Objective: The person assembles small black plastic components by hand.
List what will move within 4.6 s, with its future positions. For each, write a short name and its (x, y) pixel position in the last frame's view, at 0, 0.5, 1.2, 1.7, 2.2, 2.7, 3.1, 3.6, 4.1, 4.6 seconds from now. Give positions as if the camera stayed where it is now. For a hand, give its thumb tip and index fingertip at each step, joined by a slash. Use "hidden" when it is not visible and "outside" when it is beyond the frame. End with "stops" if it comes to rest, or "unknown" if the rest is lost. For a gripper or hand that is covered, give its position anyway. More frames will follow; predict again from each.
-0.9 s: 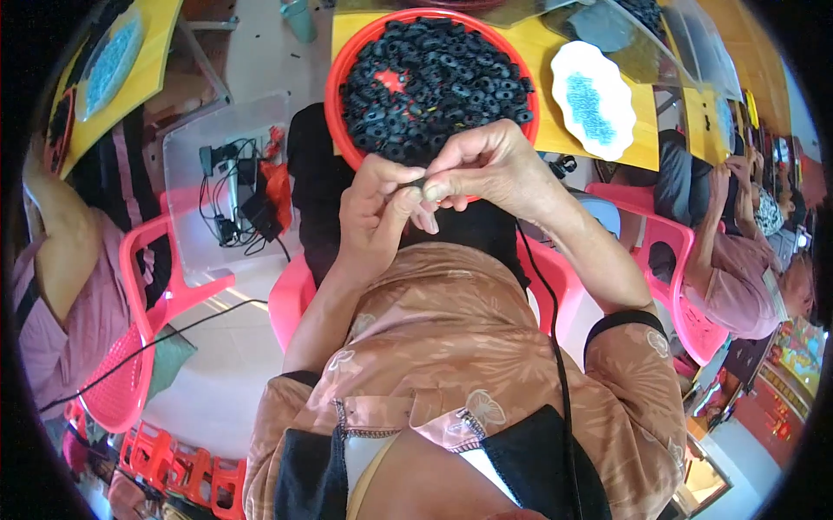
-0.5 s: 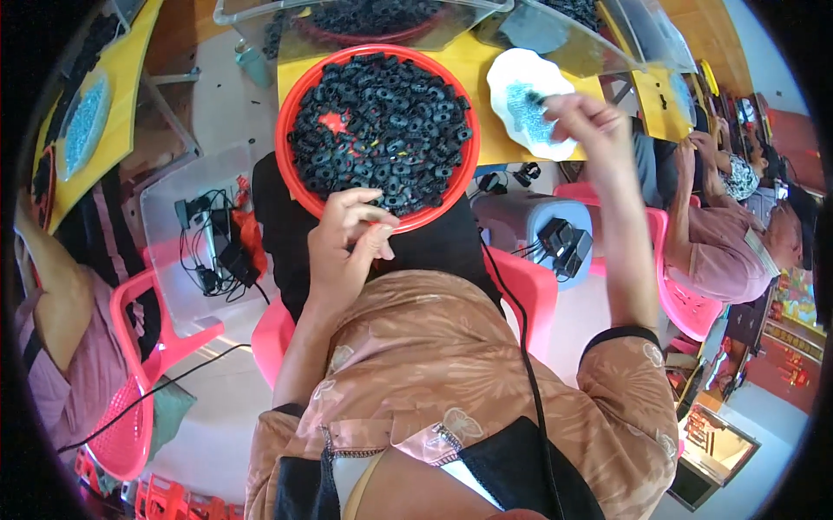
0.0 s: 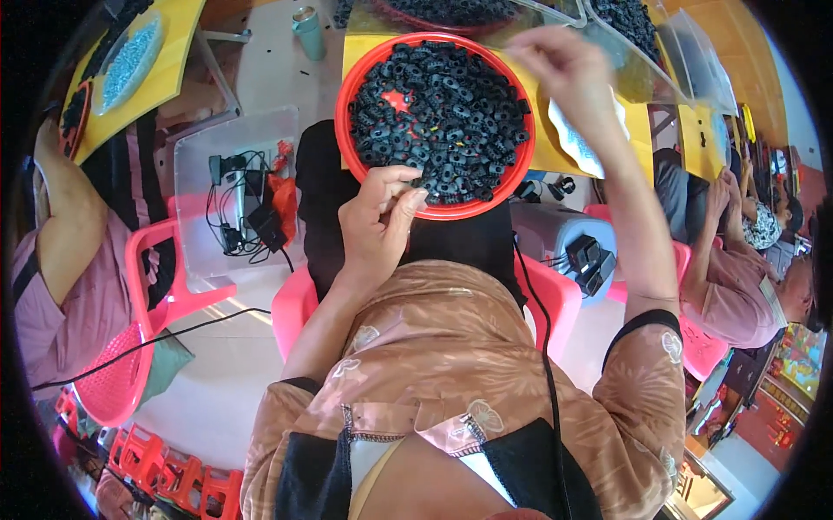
black plastic shell: hidden hidden (422, 188) (411, 181) (420, 180) (434, 182) (445, 199) (427, 184) (409, 169) (416, 167)
black plastic shell: hidden hidden hidden hidden hidden hidden hidden hidden (422, 119) (431, 165)
tiny blue bead: hidden hidden hidden hidden (609, 119) (442, 170) hidden hidden hidden hidden
left hand: (417, 194)/(412, 175) (419, 189)/(413, 173) (415, 187)/(429, 171) (405, 182)/(411, 157) (414, 188)/(417, 165) (425, 192)/(428, 173) (438, 205)/(445, 191) (421, 187)/(427, 166) (403, 173)/(410, 158) (413, 174)/(415, 157)
right hand: (510, 56)/(515, 46) (425, 85)/(432, 72) (467, 189)/(462, 176) (602, 127)/(601, 114) (610, 125)/(610, 121) (456, 181)/(448, 163) (453, 197)/(442, 167) (427, 96)/(429, 86) (428, 123)/(433, 120) (444, 165)/(427, 154)

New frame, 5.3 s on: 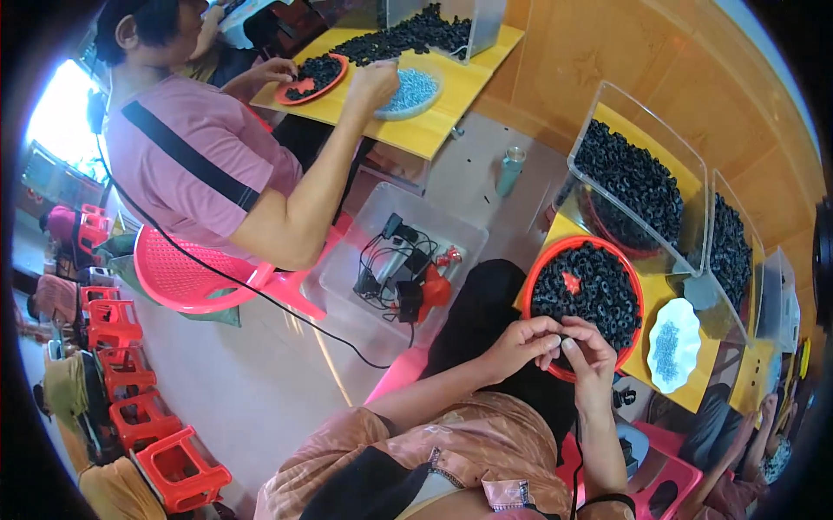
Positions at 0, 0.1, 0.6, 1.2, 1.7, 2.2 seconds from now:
left hand: (556, 340)/(564, 340) (559, 340)/(564, 342) (561, 359)/(565, 362) (553, 344)/(560, 333) (551, 350)/(556, 342) (551, 354)/(556, 347)
right hand: (565, 345)/(564, 333) (572, 344)/(571, 331) (581, 366)/(575, 356) (572, 347)/(569, 343) (569, 355)/(564, 353) (567, 358)/(563, 358)

